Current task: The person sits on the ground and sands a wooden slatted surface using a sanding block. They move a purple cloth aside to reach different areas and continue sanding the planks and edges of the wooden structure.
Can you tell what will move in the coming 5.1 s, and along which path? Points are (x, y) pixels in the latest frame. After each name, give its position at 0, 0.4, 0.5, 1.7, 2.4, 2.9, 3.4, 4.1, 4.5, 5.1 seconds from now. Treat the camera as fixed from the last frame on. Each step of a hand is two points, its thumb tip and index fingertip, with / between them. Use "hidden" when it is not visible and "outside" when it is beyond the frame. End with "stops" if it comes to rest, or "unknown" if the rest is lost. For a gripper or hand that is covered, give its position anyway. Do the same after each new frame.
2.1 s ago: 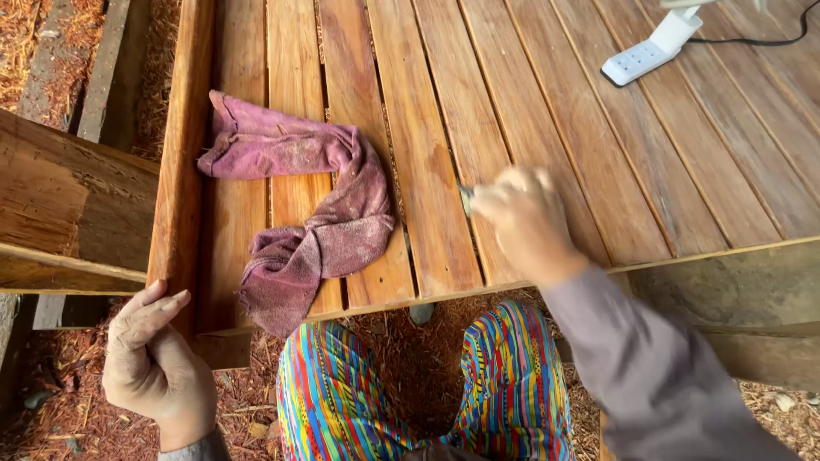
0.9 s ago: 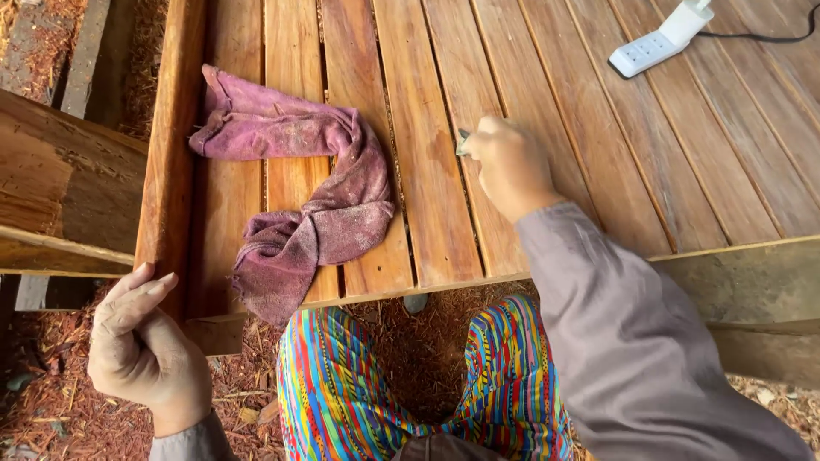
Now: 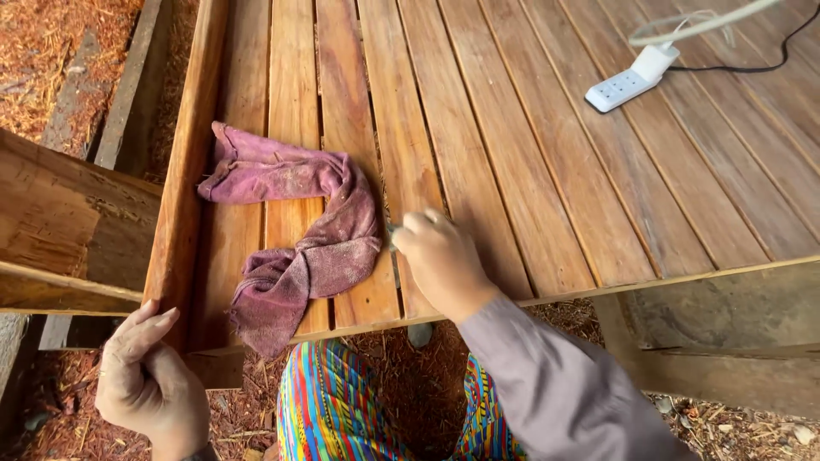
small gray piece of sandpaper: (393, 238) (406, 239) (403, 222) (351, 299) (246, 318) (354, 291) (337, 247) (350, 322) (337, 308) (326, 269)
purple cloth: (329, 220) (329, 220) (329, 220) (329, 220) (308, 214) (300, 218) (294, 201) (302, 198) stops
left hand: (139, 325)/(173, 323) (144, 331)/(174, 324) (148, 337)/(176, 322) (142, 329)/(175, 326) (155, 323)/(182, 320) (154, 330)/(183, 324) (156, 333)/(187, 328) (151, 329)/(184, 329) (156, 327)/(188, 326) (157, 324)/(191, 323)
right hand: (409, 243)/(415, 252) (421, 250)/(424, 258) (414, 225)/(418, 234) (360, 317)/(369, 329) (248, 338)/(260, 347) (365, 300)/(357, 310) (348, 233)/(346, 245) (353, 331)/(374, 343) (355, 302)/(350, 324) (340, 262)/(336, 279)

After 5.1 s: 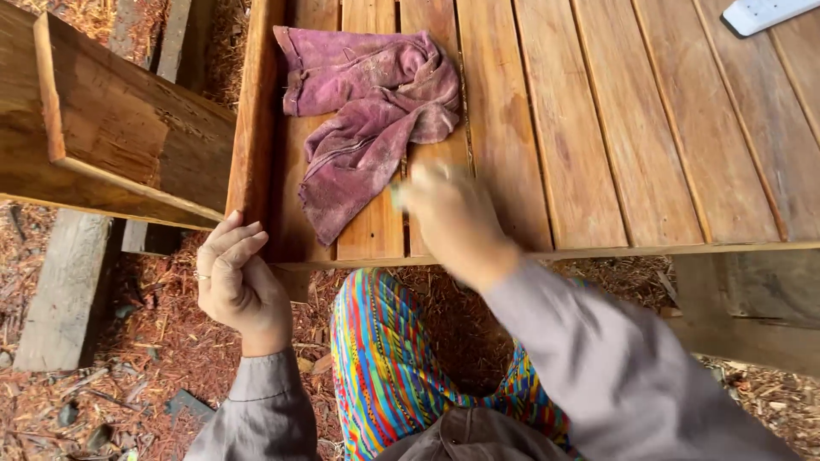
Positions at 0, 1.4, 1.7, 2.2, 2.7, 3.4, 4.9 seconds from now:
small gray piece of sandpaper: (397, 196) (326, 165) (326, 217) (340, 161) (323, 170) (298, 277) (307, 284)
purple cloth: (369, 115) (359, 88) (357, 91) (357, 91) (359, 92) (366, 119) (366, 119)
left hand: (238, 232)/(268, 235) (224, 254)/(205, 233) (222, 251)/(205, 231) (225, 255)/(209, 236) (222, 252)/(205, 232) (230, 258)/(210, 223) (251, 257)/(215, 215)
right hand: (414, 189)/(407, 208) (341, 154)/(344, 168) (338, 203)/(348, 228) (345, 148)/(364, 166) (330, 166)/(350, 185) (326, 278)/(305, 290) (308, 304)/(299, 296)

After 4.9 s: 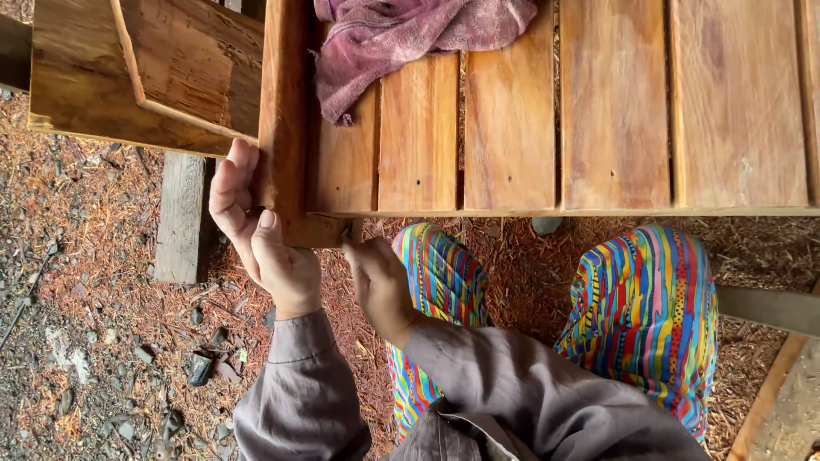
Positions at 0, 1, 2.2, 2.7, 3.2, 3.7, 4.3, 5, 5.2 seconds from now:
small gray piece of sandpaper: (350, 234) hidden (409, 258) (358, 227) (440, 250) (522, 273) (413, 234) (598, 276) (611, 285)
left hand: (268, 215)/(225, 169) (277, 227)/(243, 182) (260, 219)/(233, 181) (251, 223)/(233, 184) (250, 222)/(226, 185) (256, 220)/(231, 185) (259, 219)/(241, 181) (560, 296)/(567, 284) (592, 298)/(582, 284)
right hand: (352, 255)/(342, 247) (360, 221)/(362, 216) (409, 278)/(410, 278) (376, 237)/(380, 249) (346, 243)/(362, 257) (530, 260)/(537, 258) (425, 233)/(444, 242) (613, 271)/(611, 252) (628, 280)/(624, 272)

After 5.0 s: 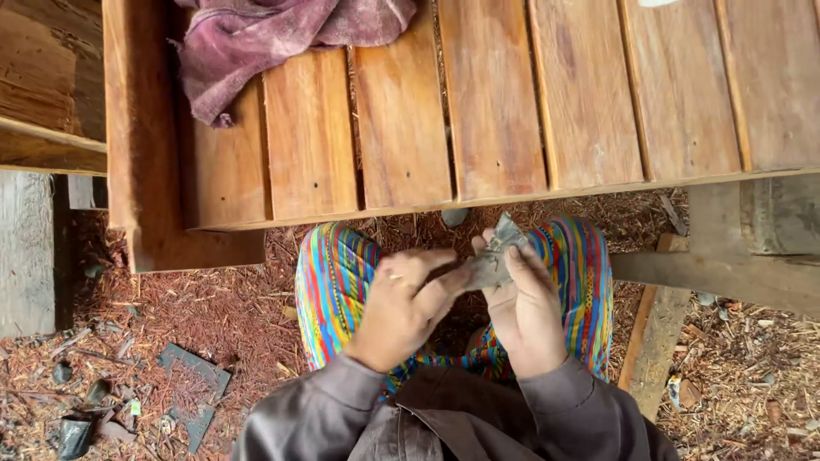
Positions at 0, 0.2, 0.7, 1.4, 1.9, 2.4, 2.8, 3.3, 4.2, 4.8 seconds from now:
small gray piece of sandpaper: (496, 257) (508, 264) (506, 269) (528, 263) (525, 267) (536, 272) (535, 274) (708, 213) (692, 211) (620, 220)
left hand: (464, 281)/(469, 268) (493, 279)/(483, 266) (474, 257)/(479, 258) (529, 291)/(520, 254) (520, 283)/(519, 263) (523, 293)/(523, 271) (523, 282)/(521, 260) (360, 213)/(350, 194) (316, 181)/(343, 151) (333, 171)/(360, 156)
right hand: (509, 251)/(505, 234) (522, 258)/(518, 251) (518, 282)/(528, 279) (538, 275)/(540, 303) (538, 281)/(527, 295) (539, 281)/(539, 251) (525, 277)/(524, 266) (712, 205)/(719, 205) (680, 199)/(690, 199) (594, 206)/(613, 218)

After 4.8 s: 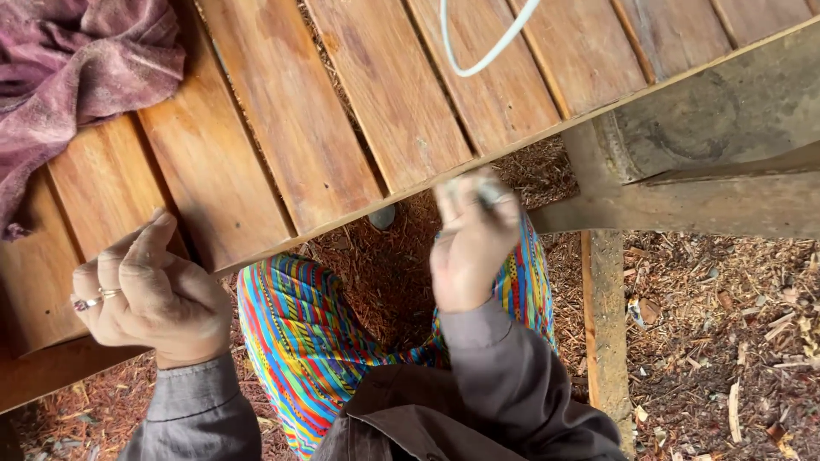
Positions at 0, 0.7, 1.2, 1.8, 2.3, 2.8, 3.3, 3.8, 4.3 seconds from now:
small gray piece of sandpaper: (487, 192) (455, 200) (492, 185) (534, 148) (519, 129) (474, 137) (439, 122) (414, 157) (390, 90)
left hand: (142, 248)/(172, 221) (139, 257)/(165, 223) (143, 260)/(165, 225) (140, 260)/(165, 231) (134, 268)/(163, 232) (124, 266)/(160, 240) (137, 267)/(163, 242) (165, 287)/(164, 238) (158, 275)/(174, 241)
right hand: (459, 185)/(479, 192) (443, 192)/(454, 195) (486, 173)/(492, 178) (548, 172)/(517, 168) (475, 176)/(477, 144) (449, 199)/(436, 195) (450, 159)/(442, 164) (435, 186)/(423, 181) (403, 133)/(372, 117)

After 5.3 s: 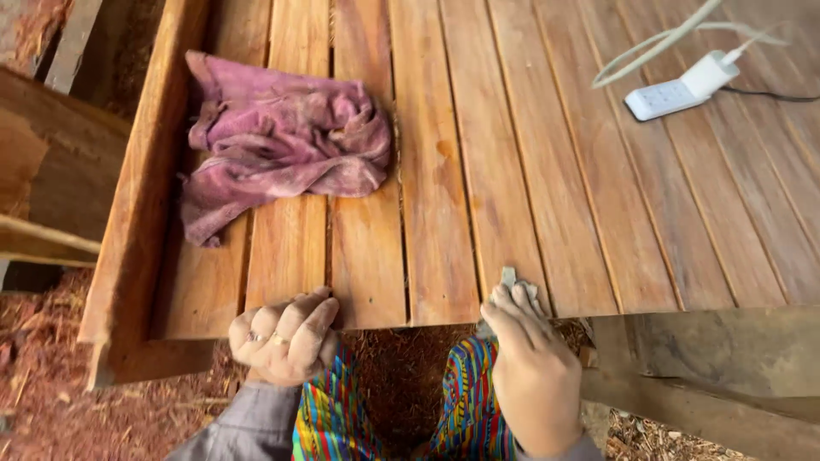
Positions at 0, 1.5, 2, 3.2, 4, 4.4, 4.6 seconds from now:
small gray piece of sandpaper: (512, 292) (369, 236) (340, 242) (364, 246) (298, 134) (284, 214) (300, 143)
purple cloth: (282, 138) (282, 138) (282, 138) (403, 97) (491, 42) (493, 33) (493, 33)
left hand: (327, 329)/(336, 302) (322, 308)/(330, 295) (351, 296)/(362, 251) (366, 295)/(386, 265) (288, 173)/(311, 146) (283, 265)/(306, 229) (305, 164)/(305, 165)
right hand: (511, 326)/(486, 304) (356, 281)/(348, 273) (390, 297)/(366, 235) (454, 128)/(420, 112) (549, 46)/(554, 22) (566, 39)/(559, 35) (554, 47)/(547, 47)

